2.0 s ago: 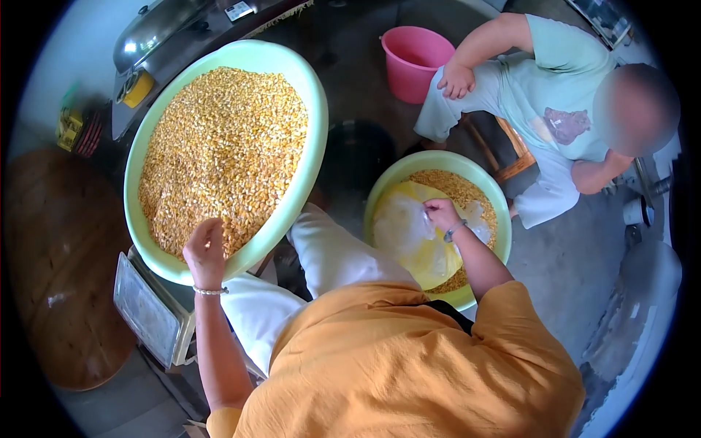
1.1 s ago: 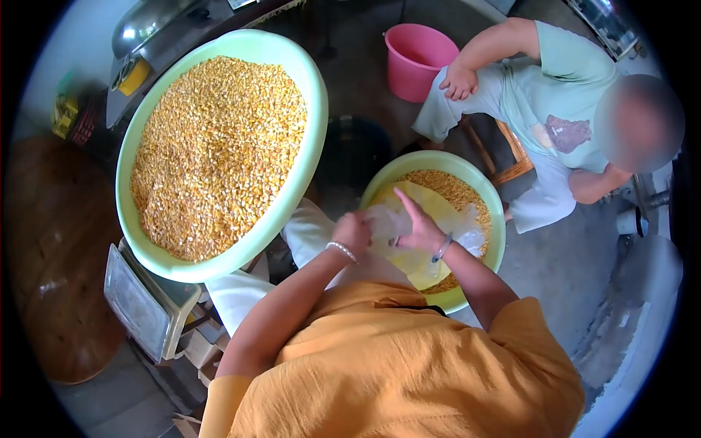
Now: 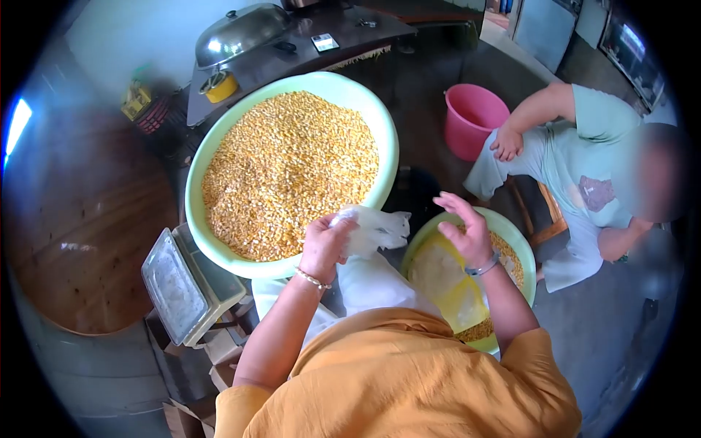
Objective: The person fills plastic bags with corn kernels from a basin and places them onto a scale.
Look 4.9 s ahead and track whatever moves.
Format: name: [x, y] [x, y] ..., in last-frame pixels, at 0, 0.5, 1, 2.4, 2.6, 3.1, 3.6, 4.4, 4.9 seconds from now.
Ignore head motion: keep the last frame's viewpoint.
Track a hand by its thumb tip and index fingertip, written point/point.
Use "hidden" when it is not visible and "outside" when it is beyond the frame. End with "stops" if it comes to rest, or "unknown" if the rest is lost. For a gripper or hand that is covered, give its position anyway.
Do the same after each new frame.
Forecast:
clear plastic bag: [370, 229] [332, 205] [281, 206] [270, 211] [268, 216] [275, 206] [269, 212] [283, 208] [292, 206]
left hand: [352, 215]/[354, 226] [253, 215]/[241, 201] [258, 227]/[260, 218] [220, 239]/[221, 233] [213, 229]/[196, 202] [266, 219]/[258, 223] [238, 204]/[234, 203] [267, 224]/[252, 210] [248, 211]/[239, 191]
right hand: [440, 225]/[445, 193] [357, 183]/[352, 192] [296, 176]/[299, 175] [298, 191]/[303, 191] [286, 201]/[288, 201] [272, 187]/[259, 179] [276, 236]/[272, 228] [282, 207]/[274, 189] [281, 236]/[277, 232]

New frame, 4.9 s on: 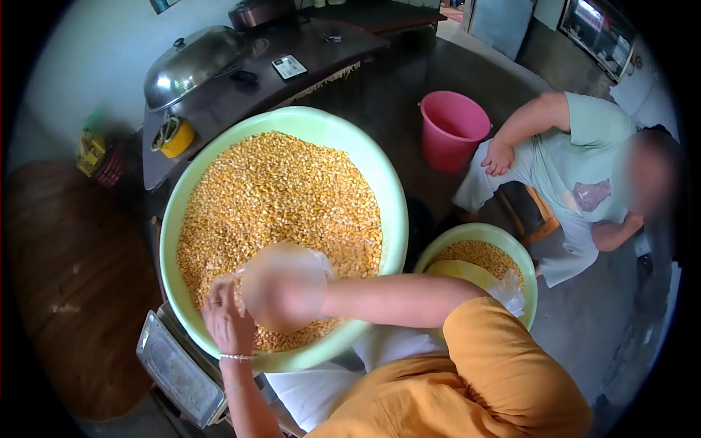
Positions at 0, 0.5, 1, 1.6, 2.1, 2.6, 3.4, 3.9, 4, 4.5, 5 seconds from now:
clear plastic bag: [290, 279] [287, 284] [266, 285] [254, 292] [266, 280] [272, 277] [271, 284] [286, 268] [286, 279] [277, 281] [282, 275]
left hand: [245, 303]/[228, 282] [248, 297]/[224, 282] [243, 307]/[229, 292] [241, 304]/[232, 305] [231, 296]/[232, 302] [224, 296]/[225, 299] [271, 312]/[253, 292] [288, 306]/[273, 287] [273, 300]/[258, 286] [244, 308]/[228, 289] [243, 303]/[240, 306]
right hand: [283, 310]/[276, 305] [294, 310]/[292, 305] [251, 244]/[234, 240] [259, 224]/[263, 213] [231, 274]/[233, 269] [281, 297]/[273, 297] [284, 260]/[271, 262] [305, 202]/[300, 184] [306, 222]/[303, 201] [299, 225]/[307, 226] [238, 290]/[251, 289]

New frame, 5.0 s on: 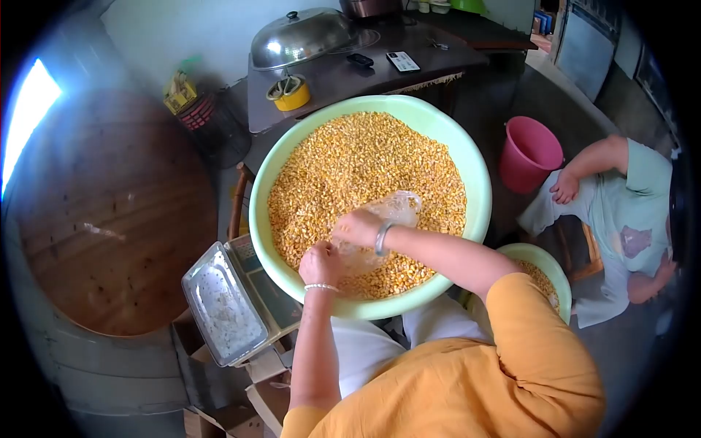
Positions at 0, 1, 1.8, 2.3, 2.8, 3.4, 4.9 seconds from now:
clear plastic bag: [375, 232] [368, 240] [370, 233] [362, 241] [364, 246] [368, 242] [370, 237]
left hand: [331, 249]/[326, 251] [341, 251]/[335, 227] [323, 246]/[315, 242] [320, 249]/[316, 250] stops
right hand: [335, 233]/[345, 236] [373, 216]/[367, 217] [400, 197]/[411, 197] [392, 147]/[393, 156] [357, 227]/[357, 219] [378, 213]/[372, 215] [386, 158]/[387, 171]

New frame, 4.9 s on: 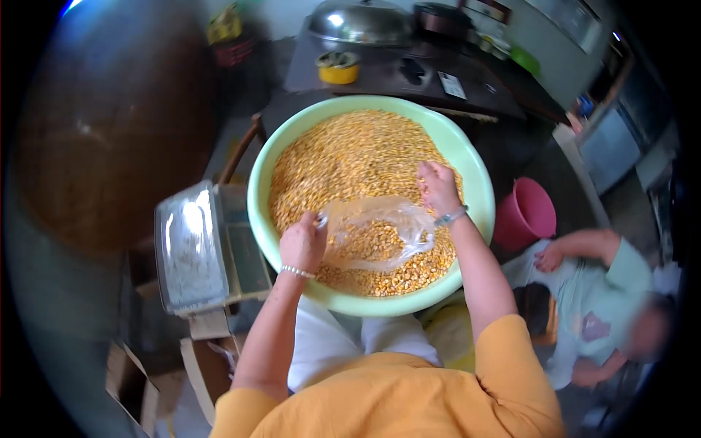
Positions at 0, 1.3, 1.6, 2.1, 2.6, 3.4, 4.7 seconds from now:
right hand: [418, 164]/[413, 177] [408, 231]/[411, 227] [407, 217]/[411, 217] [373, 203]/[375, 219] [385, 264]/[374, 263] [550, 210]/[550, 206] [411, 202]/[412, 207]

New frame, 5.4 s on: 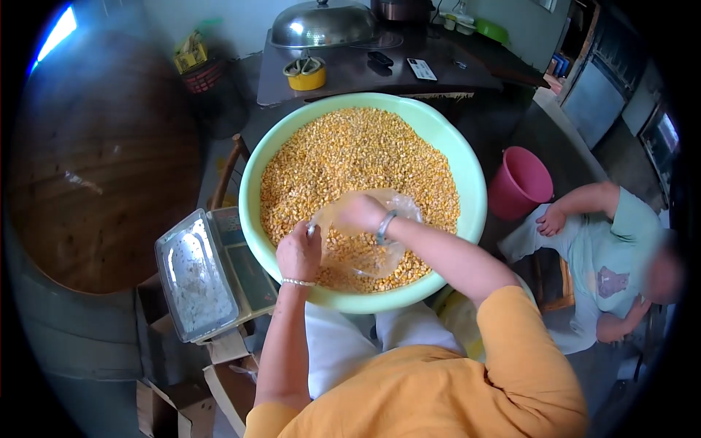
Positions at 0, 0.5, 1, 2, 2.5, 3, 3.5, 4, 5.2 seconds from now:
clear plastic bag: [367, 235] [369, 231] [361, 232] [353, 243] [339, 235] [370, 233] [365, 233] stops
right hand: [336, 213]/[341, 217] [414, 177]/[404, 177] [406, 228]/[415, 224] [406, 171]/[397, 174] [360, 239]/[360, 238] [489, 129]/[485, 123] [417, 208]/[425, 204] [409, 200]/[416, 203] [369, 275]/[364, 275]

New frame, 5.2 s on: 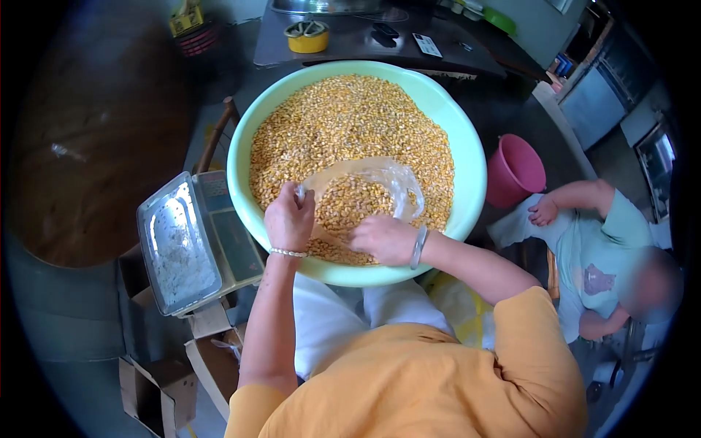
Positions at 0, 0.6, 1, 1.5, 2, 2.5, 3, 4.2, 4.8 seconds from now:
right hand: [365, 247]/[359, 246] [414, 156]/[416, 152] [394, 180]/[398, 185] [392, 167]/[398, 173] [337, 202]/[344, 202] [385, 156]/[383, 156] [398, 189]/[401, 190] [404, 152]/[407, 161] [317, 189]/[316, 192]

